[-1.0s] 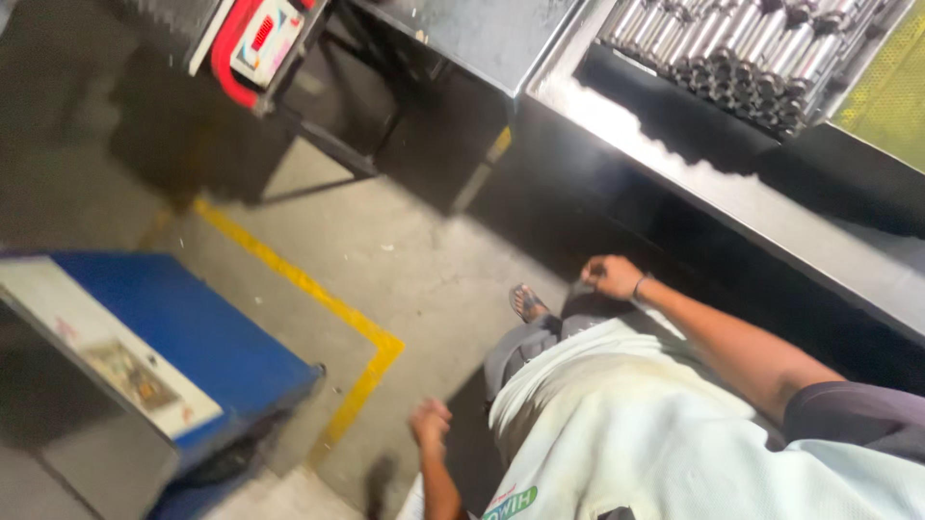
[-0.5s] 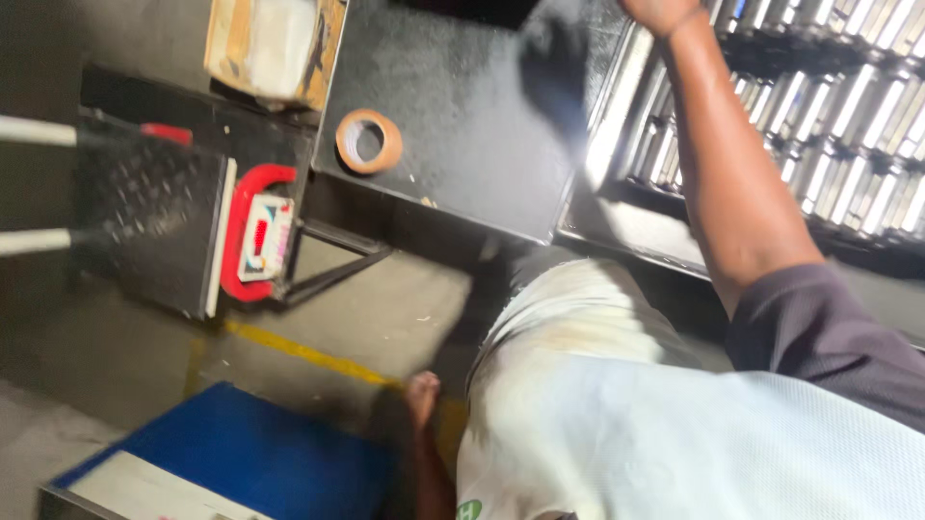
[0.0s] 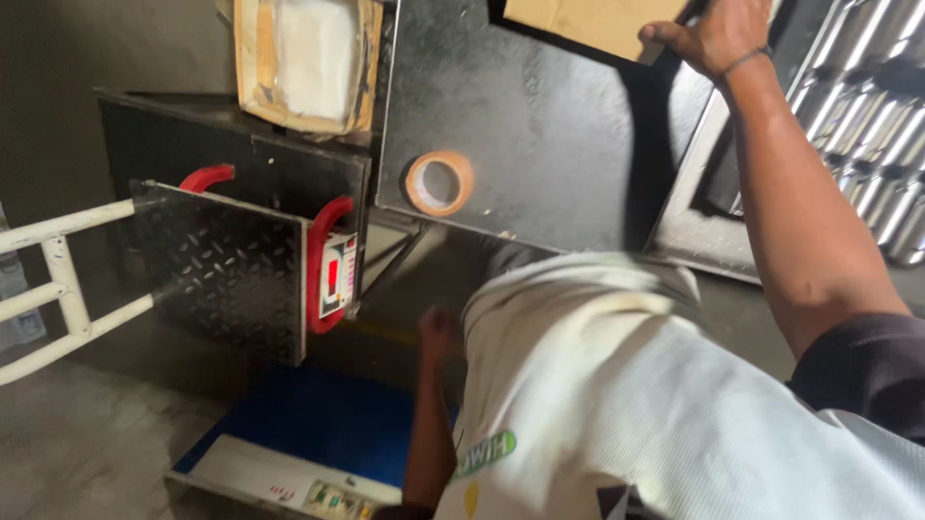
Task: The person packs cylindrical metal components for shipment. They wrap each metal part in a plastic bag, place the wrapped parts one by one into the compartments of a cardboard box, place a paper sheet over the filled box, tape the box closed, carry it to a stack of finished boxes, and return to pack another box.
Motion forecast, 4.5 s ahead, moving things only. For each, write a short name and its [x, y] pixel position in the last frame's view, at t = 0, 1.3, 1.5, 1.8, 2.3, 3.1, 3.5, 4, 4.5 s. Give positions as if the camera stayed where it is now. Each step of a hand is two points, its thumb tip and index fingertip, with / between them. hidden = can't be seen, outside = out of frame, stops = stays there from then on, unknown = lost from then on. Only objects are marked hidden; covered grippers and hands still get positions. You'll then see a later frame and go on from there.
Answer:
open cardboard box with dividers: [596, 20] [674, 207] [681, 204] [678, 203] [676, 200] [667, 173] [663, 180] [640, 181] [642, 169]
bunch of clear plastic bags: [314, 58] [314, 58] [314, 58] [314, 58] [314, 58] [315, 54] [321, 52] [331, 54] [598, 228]
left hand: [450, 306]/[452, 305] [351, 117]/[335, 108] [340, 108]/[332, 101] [331, 105]/[327, 96] [323, 90]/[328, 83] [324, 96]/[312, 92] [325, 97]/[315, 101] [335, 90]/[324, 83] [475, 183]/[486, 149]
right hand: [646, 48]/[684, 19] [653, 304]/[688, 283] [656, 305]/[692, 284] [655, 305]/[691, 282] [657, 305]/[693, 275] [645, 287]/[686, 250] [647, 295]/[688, 257] [637, 291]/[674, 261] [651, 285]/[698, 232]

